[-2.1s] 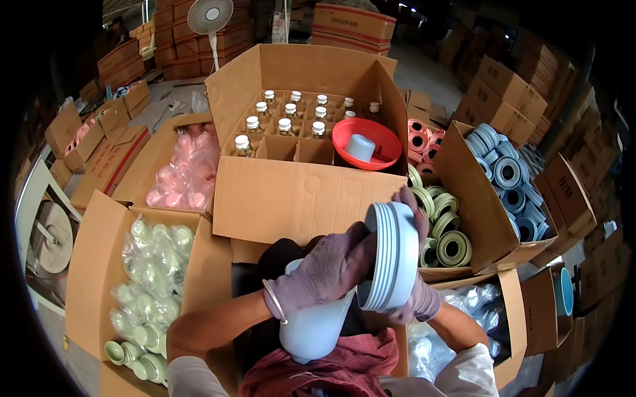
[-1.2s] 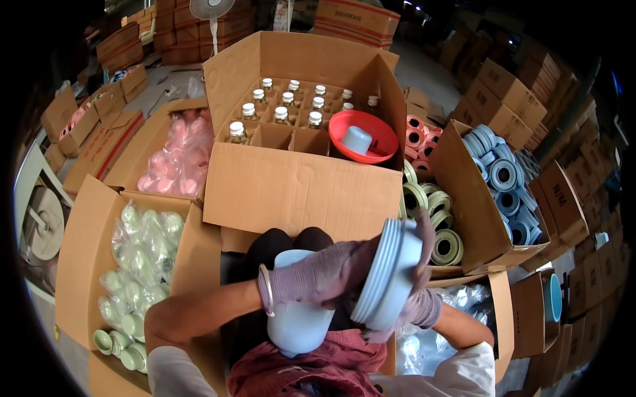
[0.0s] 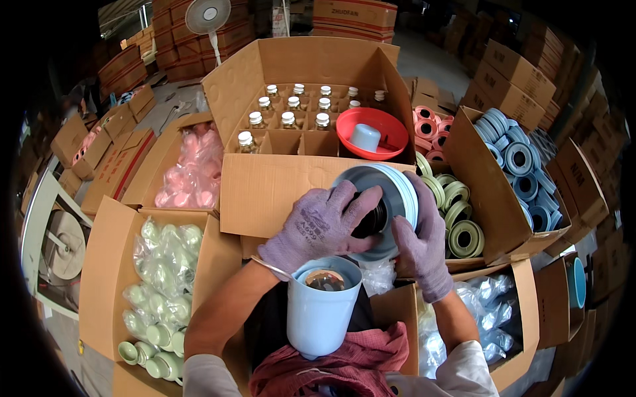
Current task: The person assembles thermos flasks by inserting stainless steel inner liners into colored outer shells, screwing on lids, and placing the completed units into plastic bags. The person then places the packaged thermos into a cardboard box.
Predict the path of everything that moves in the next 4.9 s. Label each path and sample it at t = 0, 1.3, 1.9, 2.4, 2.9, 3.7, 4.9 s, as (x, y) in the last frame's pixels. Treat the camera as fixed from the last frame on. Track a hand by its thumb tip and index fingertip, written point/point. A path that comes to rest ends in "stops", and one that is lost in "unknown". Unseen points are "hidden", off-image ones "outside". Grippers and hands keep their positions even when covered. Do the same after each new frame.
blue thermos base cap: (378, 210) (396, 235) (358, 198) (312, 183) (317, 183) (324, 189) (337, 233)
left hand: (366, 231)/(374, 189) (392, 259)/(380, 206) (335, 215)/(336, 181) (324, 202)/(292, 172) (322, 203)/(300, 169) (311, 187)/(331, 177) (319, 278)/(344, 239)
right hand: (390, 222)/(412, 172) (381, 262)/(375, 209) (396, 200)/(380, 176) (332, 220)/(339, 173) (332, 217)/(340, 183) (337, 228)/(328, 194) (352, 228)/(341, 233)

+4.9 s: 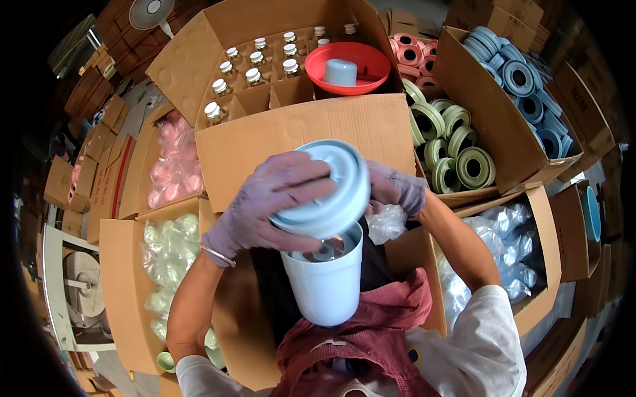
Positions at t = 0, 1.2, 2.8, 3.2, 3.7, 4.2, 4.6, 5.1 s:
blue thermos base cap: (324, 189) (432, 291) (421, 258) (402, 219) (215, 89) (220, 77) (204, 85) (193, 82)
blue thermos body: (325, 276) (370, 309) (354, 259) (343, 239) (252, 123) (267, 113) (266, 119) (253, 120)
blue cup lid: (340, 73) (340, 73) (340, 73) (340, 73) (336, 75) (329, 160) (344, 165) (326, 172)
left hand: (312, 247)/(329, 196) (332, 287)/(339, 282) (336, 270)/(345, 254) (293, 243)/(294, 224) (235, 156)/(250, 136) (254, 150)/(278, 131) (261, 168)/(274, 142) (240, 169)/(257, 145)
right hand: (342, 177)/(331, 186) (421, 257)/(411, 240) (415, 210)/(389, 209) (395, 193)/(377, 177) (325, 76)/(329, 56) (344, 157)/(341, 140) (336, 184)/(346, 156) (320, 189)/(345, 140)

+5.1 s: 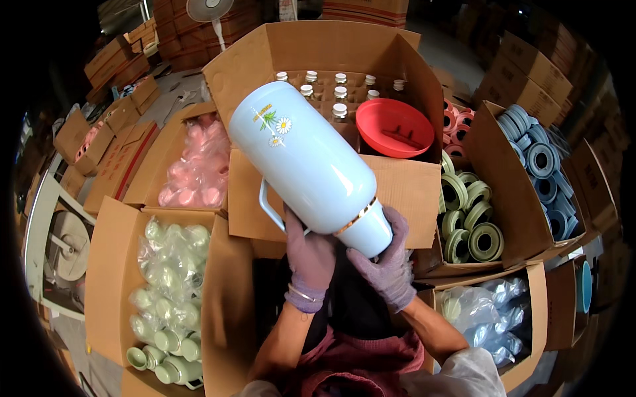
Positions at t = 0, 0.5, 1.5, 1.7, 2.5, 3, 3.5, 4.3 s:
blue thermos base cap: (256, 102) (320, 252) (362, 274) (332, 267) (325, 316) hidden hidden hidden
blue thermos body: (304, 161) (289, 281) (300, 273) (285, 272) (278, 277) (342, 329) stops
blue cup lid: (366, 231) hidden hidden hidden (217, 217) (345, 268) stops
red-handled pronged wrench: (400, 136) (389, 134) (388, 280) (414, 275) (411, 210) hidden hidden hidden
clear plastic bag: hidden hidden hidden hidden hidden hidden (177, 326) (225, 208)
left hand: (285, 209)/(303, 187) (236, 259)/(247, 258) (245, 260)/(251, 253) (235, 255)/(242, 250) (248, 237)/(242, 229) (287, 316)/(287, 301) (184, 330)/(164, 323) (197, 175)/(216, 163)
right hand: (357, 246)/(390, 206) (397, 135)/(400, 132) (371, 260)/(372, 271) (380, 275)/(384, 274) (391, 214)/(393, 210) (393, 152)/(392, 138) (420, 243)/(415, 231) (251, 189)/(250, 204)

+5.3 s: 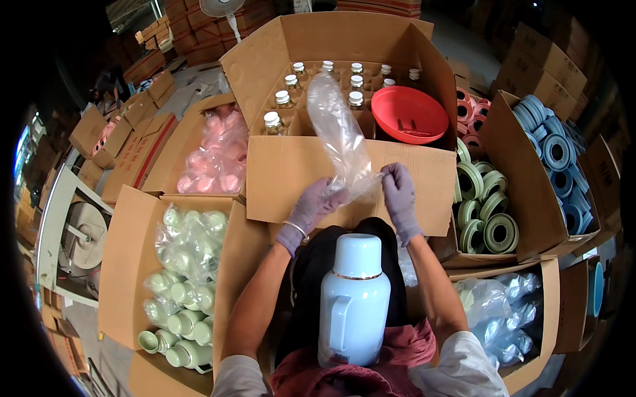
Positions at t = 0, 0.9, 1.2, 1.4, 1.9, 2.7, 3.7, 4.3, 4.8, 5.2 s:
blue thermos body: (354, 318) (354, 318) (356, 317) (328, 329) (173, 365) (209, 360) (198, 370) stops
blue cup lid: (358, 255) (358, 255) (356, 249) (309, 266) (136, 379) hidden (196, 371) stops
clear plastic bag: (341, 139) (319, 283) (353, 291) (308, 322) (173, 371) (207, 363) (198, 371) stops
green thermos body: (189, 355) (189, 355) (189, 355) (189, 355) (189, 355) (189, 355) (175, 349) (174, 278) (326, 259) (346, 304)
green cup lid: (176, 356) (176, 356) (176, 356) (176, 356) (176, 356) (176, 356) (151, 339) (171, 275) (312, 357) (410, 107)
left hand: (339, 193)/(337, 187) (327, 344)/(328, 340) (305, 338)/(307, 326) (288, 323)/(289, 310) (182, 395)/(180, 394) (215, 354)/(196, 355) (175, 359)/(180, 363) (199, 319)/(188, 301) (323, 305)/(327, 283) (316, 284)/(322, 265)
right hand: (382, 177)/(380, 176) (383, 311)/(387, 302) (389, 366)/(386, 358) (399, 361)/(395, 355) (250, 357)/(236, 354) (289, 334)/(279, 327) (286, 333)/(278, 326) (242, 331)/(226, 276) (336, 371)/(303, 358) (405, 110)/(425, 90)

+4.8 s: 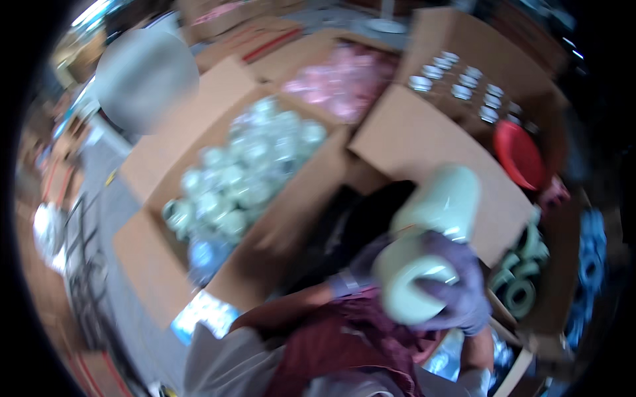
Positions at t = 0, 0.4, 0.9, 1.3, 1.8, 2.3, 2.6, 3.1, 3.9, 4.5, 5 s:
green thermos body: (435, 218) (419, 267) (426, 248) (419, 260) (419, 260) (369, 255) (392, 254) (447, 219) (420, 268) stops
green cup lid: (409, 290) (537, 155) (519, 152) stops
silver inner liner: (419, 85) (419, 85) (423, 86) (452, 67) (464, 194) (407, 277) (419, 258) (491, 229) (440, 247) (440, 242) (440, 242)
green thermos base cap: hidden hidden hidden hidden hidden hidden hidden hidden (537, 241) (530, 233) (552, 225)
left hand: (400, 257)/(411, 240) (418, 233)/(432, 221) (418, 189)/(423, 216) (398, 92)/(407, 106) (463, 171)/(466, 158) (332, 257)/(344, 235) (373, 249)/(385, 230) (409, 231)/(413, 216) (423, 244)/(427, 236) (503, 225)/(500, 199) (507, 221)/(507, 196)
right hand: (408, 316)/(418, 284) (533, 155)/(551, 152) (416, 89)/(423, 77) (452, 82)/(463, 67) (463, 271)/(482, 243) (410, 303)/(446, 246) (433, 294)/(470, 233) (506, 231)/(525, 200) (505, 252)/(514, 245) (530, 252)/(541, 242) (550, 245)/(563, 242)

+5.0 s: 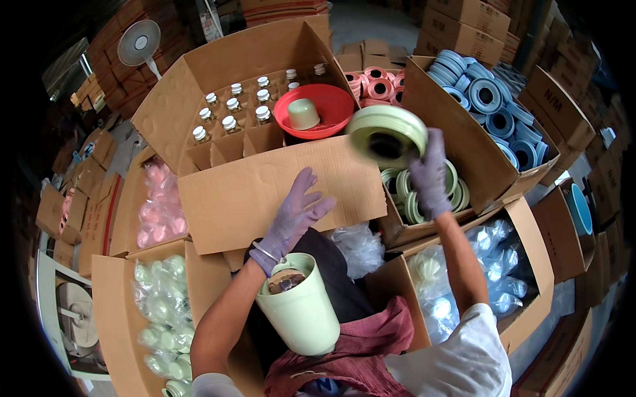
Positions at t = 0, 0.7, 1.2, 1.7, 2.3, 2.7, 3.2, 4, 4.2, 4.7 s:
green thermos body: (300, 308) (300, 308) (300, 308) (300, 308) (300, 308) (300, 308) (302, 313) (346, 318) (346, 307) (331, 299)
green thermos base cap: (387, 137) (269, 190) (255, 212) (268, 174) (245, 190) (260, 239) (289, 272) (402, 301) (406, 294) (400, 297)
left hand: (324, 200)/(314, 173) (269, 202)/(264, 189) (234, 207)/(245, 198) (291, 220)/(266, 174) (229, 194)/(246, 174) (262, 276)/(257, 233) (291, 302)/(284, 268) (309, 321)/(314, 307) (307, 306)/(313, 293) (321, 319)/(323, 311)
right hand: (407, 151)/(419, 131) (287, 207)/(271, 176) (283, 219)/(257, 221) (278, 188)/(271, 169) (253, 208)/(253, 170) (303, 212)/(296, 220) (300, 244)/(281, 256) (398, 276)/(379, 279) (399, 274)/(396, 256) (392, 262)/(373, 259)

